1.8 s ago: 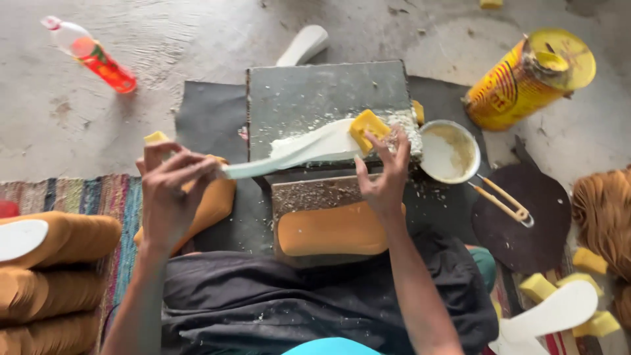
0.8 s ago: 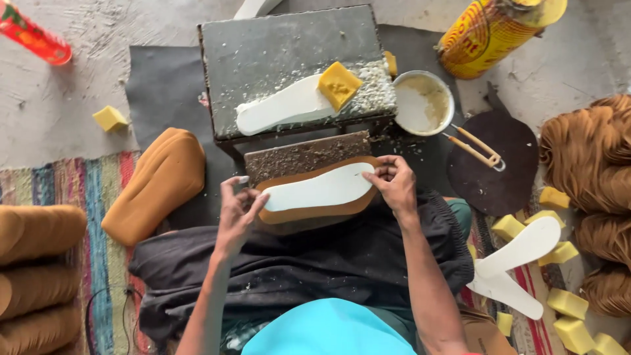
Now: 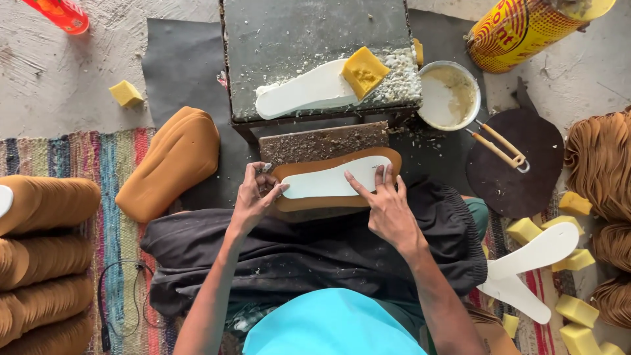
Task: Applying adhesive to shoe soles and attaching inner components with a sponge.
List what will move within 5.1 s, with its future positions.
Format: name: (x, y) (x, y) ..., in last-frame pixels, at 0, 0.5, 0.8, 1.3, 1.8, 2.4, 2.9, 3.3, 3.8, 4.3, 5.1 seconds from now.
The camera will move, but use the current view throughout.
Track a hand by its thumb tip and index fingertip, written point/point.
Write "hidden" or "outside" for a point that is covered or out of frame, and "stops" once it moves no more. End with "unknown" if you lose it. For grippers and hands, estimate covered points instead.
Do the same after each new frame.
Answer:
yellow glue sponge: (365, 72) (365, 72) (365, 72) (365, 72) (365, 72) (365, 72) (365, 72) (461, 92) (432, 71) (371, 62) (283, 133)
tan sole cover piece: (170, 165) (170, 165) (170, 165) (305, 221) (344, 176) (338, 178) (339, 184) stops
left hand: (285, 185)/(268, 167) (293, 193)/(308, 167) (188, 136)/(169, 121) (281, 217)/(299, 218) (288, 186)/(287, 169) (278, 177)/(273, 166) (266, 131)/(255, 111) (278, 133)/(277, 116) (279, 128)/(275, 110) (286, 132)/(283, 114) (332, 73)/(369, 38)
right hand: (376, 203)/(348, 171) (375, 204)/(352, 176) (451, 200)/(447, 192) (337, 219)/(366, 186) (393, 161)/(395, 153) (383, 162)/(391, 156) (373, 105)/(393, 95) (450, 110)/(462, 92) (418, 90)/(432, 69) (363, 86)/(358, 63) (287, 152)/(284, 125)

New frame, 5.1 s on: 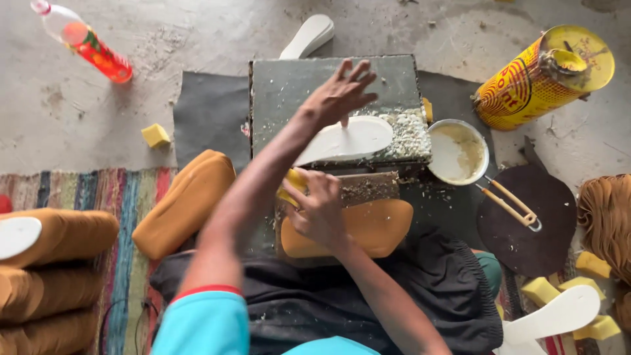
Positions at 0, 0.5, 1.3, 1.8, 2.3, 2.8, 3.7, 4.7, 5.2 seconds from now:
yellow glue sponge: (293, 186) (368, 153) (413, 120) (370, 147) stops
white foam insole: (340, 141) (340, 141) (340, 141) (296, 227) (338, 255) (338, 245) (340, 243) stops
tan sole cover piece: (183, 204) (183, 204) (183, 204) (183, 204) (183, 204) (183, 204) (183, 204) (165, 213) (337, 286)
left hand: (339, 126)/(373, 98) (278, 175)/(284, 167) (274, 170)/(278, 164) (210, 253)/(211, 240) (279, 262)/(263, 238) (288, 243)/(273, 223) (291, 243)/(275, 223) (176, 211)/(174, 197) (281, 291)/(286, 264)
right hand: (295, 202)/(294, 177) (362, 170)/(360, 148) (398, 128)/(417, 110) (361, 196)/(367, 175) (388, 244)/(397, 244) (386, 229)/(398, 232) (377, 265)/(351, 231) (431, 252)/(434, 250) (370, 278)/(376, 269)

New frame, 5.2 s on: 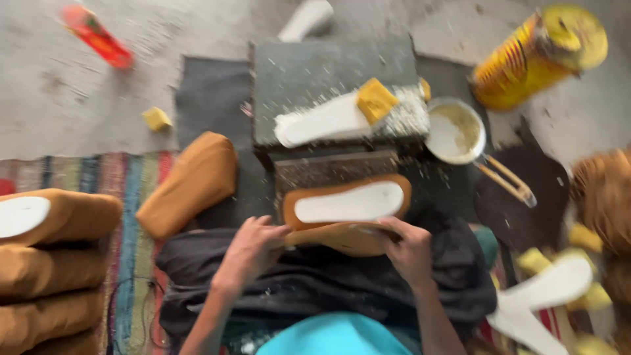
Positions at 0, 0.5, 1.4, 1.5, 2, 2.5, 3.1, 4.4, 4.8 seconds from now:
yellow glue sponge: (376, 101) (376, 101) (376, 101) (379, 97) (444, 122) (338, 94) (387, 84) (381, 100) (375, 109)
white foam insole: (326, 119) (326, 119) (326, 119) (326, 119) (326, 119) (326, 119) (326, 119) (297, 120) (304, 190)
tan sole cover piece: (340, 238) (346, 198) (347, 208) stops
left hand: (287, 248)/(291, 222) (289, 201)/(284, 187) (289, 150)/(279, 129) (293, 151)/(282, 132) (289, 151)/(283, 134) (282, 146)/(283, 137) (303, 115)/(303, 110) (237, 123)/(241, 116) (226, 198)/(224, 190)
right hand: (372, 232)/(376, 224) (392, 185)/(397, 186) (369, 120)/(387, 98) (376, 115)/(387, 92) (443, 134)/(446, 122) (341, 118)/(333, 100) (378, 104)/(378, 85) (384, 118)/(397, 102) (355, 169)/(363, 144)

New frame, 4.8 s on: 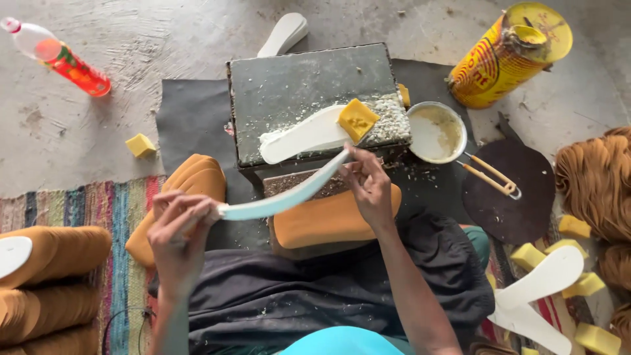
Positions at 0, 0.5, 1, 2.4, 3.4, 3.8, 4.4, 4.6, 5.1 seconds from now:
yellow glue sponge: (358, 119) (358, 119) (358, 119) (358, 119) (358, 119) (358, 119) (358, 119) (358, 119) (415, 125)
white foam insole: (291, 195) (333, 204) (330, 209) (337, 209) (337, 209) hidden hidden hidden hidden
tan sole cover piece: (184, 199) (184, 199) (184, 199) (184, 199) (311, 269) (339, 204) (335, 214) stops
left hand: (214, 208)/(212, 201) (279, 216)/(260, 196) (280, 214)/(265, 201) (184, 176)/(171, 165) (287, 281)/(294, 251) (285, 217)/(281, 201) (268, 214)/(262, 204) (260, 183)/(256, 172) (281, 167)/(277, 145)
right hand: (340, 173)/(347, 148) (381, 191)/(392, 180) (375, 192)/(387, 185) (434, 221)/(430, 223) (346, 249)/(349, 238) (390, 186)/(391, 181) (396, 203)/(400, 203) (413, 196)/(417, 201) (408, 132)/(419, 116)

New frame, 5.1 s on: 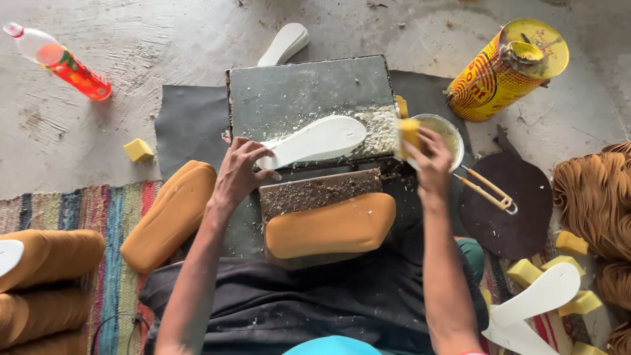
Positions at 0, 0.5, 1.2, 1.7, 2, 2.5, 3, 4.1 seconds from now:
yellow glue sponge: (408, 137) (427, 148) (455, 139) (451, 140) (371, 129) (355, 116) (347, 125) (258, 144)
left hand: (275, 177)/(271, 156) (327, 166)/(313, 121) (329, 166)/(315, 116) (322, 169)/(321, 132) (267, 173)/(271, 157) (262, 173)/(264, 169) (259, 171)/(264, 168) (328, 131)/(363, 96)
right hand: (403, 144)/(414, 128) (431, 156)/(427, 148) (445, 151)/(460, 135) (444, 150)/(456, 136) (374, 142)/(370, 121) (366, 127)/(347, 116) (350, 140)/(353, 121) (269, 168)/(275, 151)

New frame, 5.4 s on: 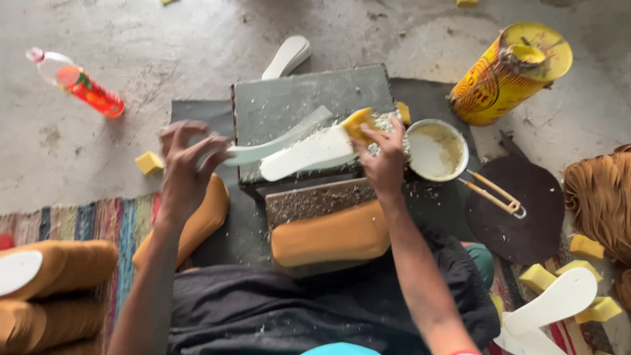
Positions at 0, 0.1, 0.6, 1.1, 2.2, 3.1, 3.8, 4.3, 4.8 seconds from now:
yellow glue sponge: (360, 127) (352, 132) (338, 136) stops
white foam insole: (281, 143) (255, 156) (279, 235) (322, 232) (323, 227) (321, 238) (321, 238) (321, 238) hidden
tan sole cover piece: (192, 220) (192, 220) (192, 220) (192, 220) (192, 220) (192, 220) (167, 229) (293, 296) (325, 234)
left hand: (232, 159)/(232, 149) (211, 184)/(209, 174) (210, 244)/(211, 238) (270, 238)/(258, 221) (277, 233)/(267, 224) (287, 292)/(281, 282) (179, 211)/(182, 205) (270, 312)/(272, 282) (271, 232)/(268, 221)
right hand: (358, 141)/(373, 124) (342, 148)/(357, 128) (339, 196)/(338, 182) (376, 213)/(382, 201) (368, 260)/(334, 222) (387, 261)/(384, 257) (312, 324)/(305, 319) (348, 283)/(343, 271) (377, 221)/(380, 217)

